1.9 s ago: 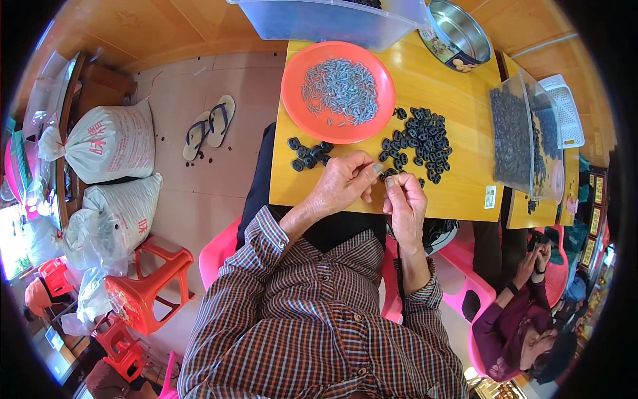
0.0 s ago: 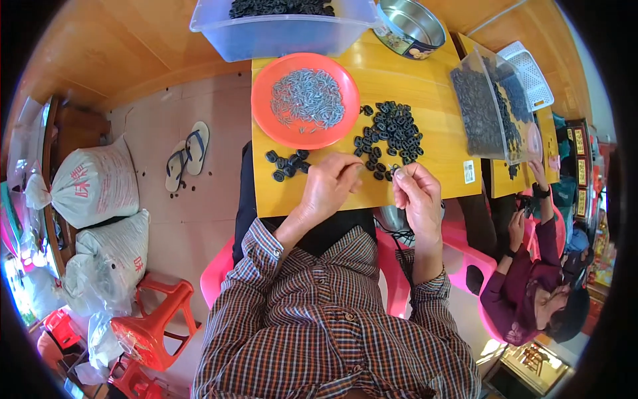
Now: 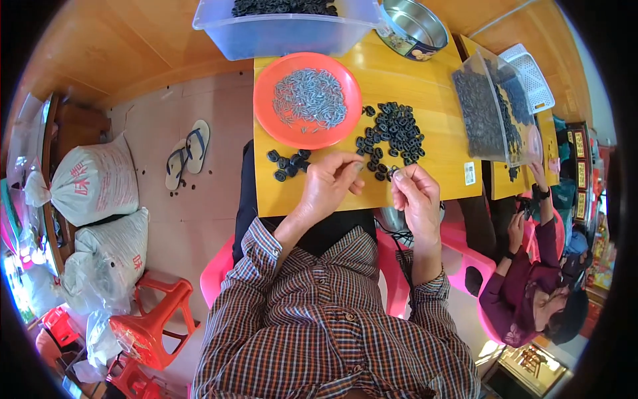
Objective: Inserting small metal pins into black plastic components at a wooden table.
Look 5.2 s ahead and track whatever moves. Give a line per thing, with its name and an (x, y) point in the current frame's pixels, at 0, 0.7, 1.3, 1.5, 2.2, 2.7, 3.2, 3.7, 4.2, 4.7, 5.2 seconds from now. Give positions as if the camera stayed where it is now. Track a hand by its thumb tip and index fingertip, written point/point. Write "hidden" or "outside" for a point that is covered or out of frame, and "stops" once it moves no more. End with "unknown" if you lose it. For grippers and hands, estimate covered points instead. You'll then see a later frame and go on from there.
small black plastic insert: (394, 173) hidden hidden hidden hidden (370, 168) (368, 165) (368, 170) (365, 172) stops
right hand: (399, 173)/(399, 183) (379, 172)/(378, 178) (376, 172)/(375, 177) (376, 173)/(375, 178) (378, 174)/(374, 180) (378, 169)/(373, 174) (381, 165)/(374, 171) (374, 175)/(373, 177) (370, 175)/(368, 180) stops

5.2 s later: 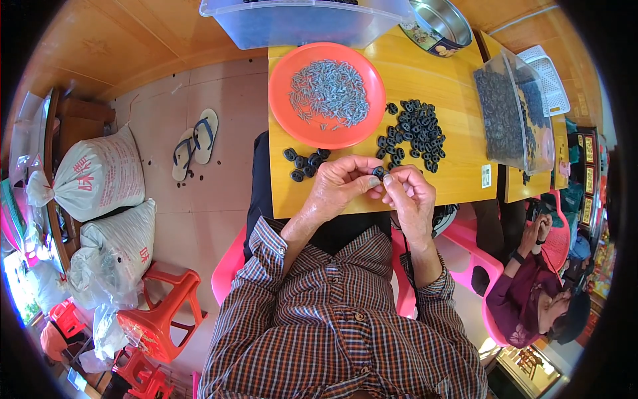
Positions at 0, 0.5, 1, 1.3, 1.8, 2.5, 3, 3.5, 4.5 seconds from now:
black oval plastic housing: (379, 173) (377, 174) (377, 176) (378, 177) (375, 179) (353, 169) (327, 161) (333, 157) (332, 157)
small black plastic insert: (384, 175) (382, 177) (382, 178) (382, 179) (378, 181) (354, 170) (327, 163) (333, 159) hidden
left hand: (373, 180)/(379, 164) (373, 182)/(379, 166) (373, 182)/(378, 169) (373, 183)/(378, 171) (372, 186)/(378, 173) (353, 176)/(349, 163) (326, 168)/(323, 154) (328, 168)/(326, 154) (365, 189)/(366, 183)
right hand: (390, 177)/(388, 182) (388, 180)/(386, 184) (388, 181)/(387, 183) (387, 179)/(388, 183) (383, 180)/(385, 185) (396, 185)/(393, 184) (417, 184)/(418, 180) (397, 184)/(402, 178) (417, 152)/(416, 140)

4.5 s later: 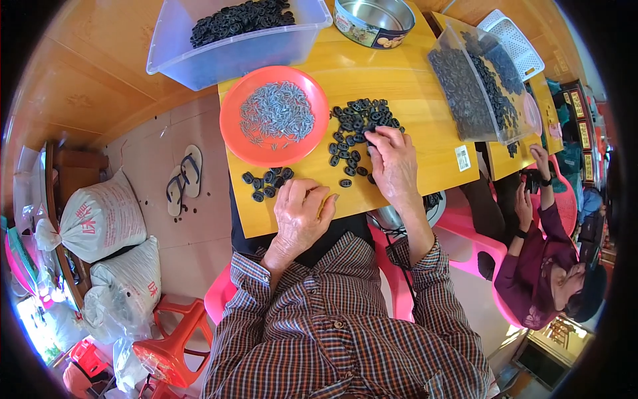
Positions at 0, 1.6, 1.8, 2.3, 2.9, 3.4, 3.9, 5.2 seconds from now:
small black plastic insert: hidden hidden hidden hidden (362, 142) (346, 185) (336, 187) (339, 184)
right hand: (376, 150)/(373, 139) (384, 138)/(382, 131) (385, 136)/(379, 129) (375, 136)/(373, 130) (366, 147)/(369, 141) (352, 190)/(351, 180) (359, 173)/(357, 164) (343, 185)/(344, 187)

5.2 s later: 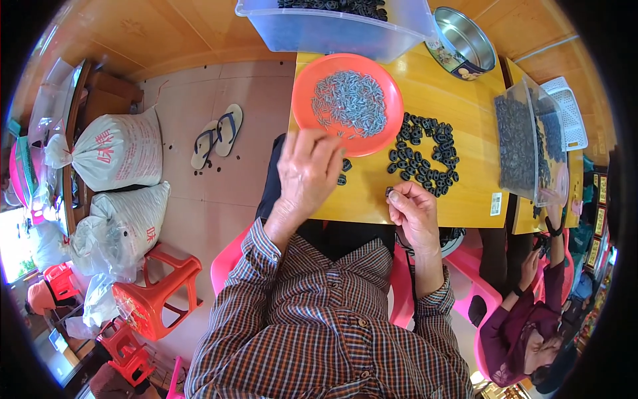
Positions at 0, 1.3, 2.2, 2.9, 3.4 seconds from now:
left hand: (342, 154)/(339, 141) (337, 149)/(327, 130) (340, 164)/(334, 145) (335, 157)/(336, 154) (358, 169)/(360, 165)

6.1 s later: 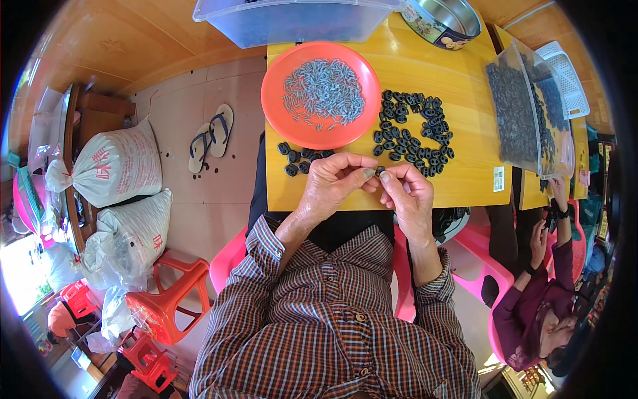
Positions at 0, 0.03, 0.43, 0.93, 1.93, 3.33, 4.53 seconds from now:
right hand: (386, 176)/(384, 177) (386, 176)/(384, 177) (384, 179)/(383, 179) (388, 176)/(385, 179) (385, 177)/(384, 181) (417, 172)/(417, 178) (408, 179)/(408, 184)

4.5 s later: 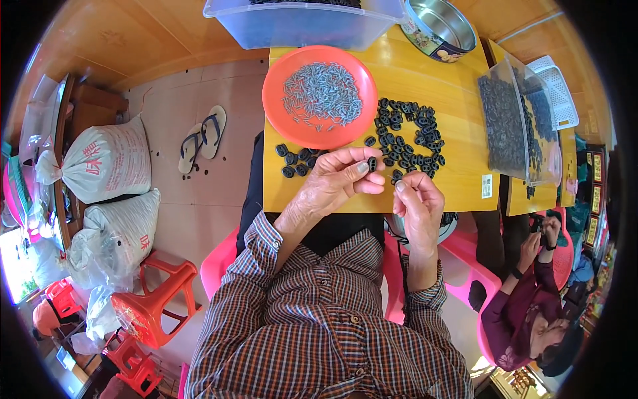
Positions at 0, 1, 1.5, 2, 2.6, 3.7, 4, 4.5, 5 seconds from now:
black oval plastic housing: (372, 164) (377, 172) (376, 172) (374, 168) (375, 170) (375, 170) (376, 173) stops
left hand: (362, 164)/(376, 151) (371, 173)/(378, 163) (373, 180)/(379, 165) (369, 175)/(375, 159) (370, 177)/(377, 161) (368, 177)/(377, 162) (372, 180)/(378, 165) stops
right hand: (401, 183)/(402, 188) (394, 180)/(393, 182) (397, 177)/(392, 179) (393, 179)/(390, 183) (391, 181)/(390, 185) (391, 181)/(388, 185) (390, 180)/(387, 185) (389, 182)/(386, 187) (385, 182)/(384, 184)

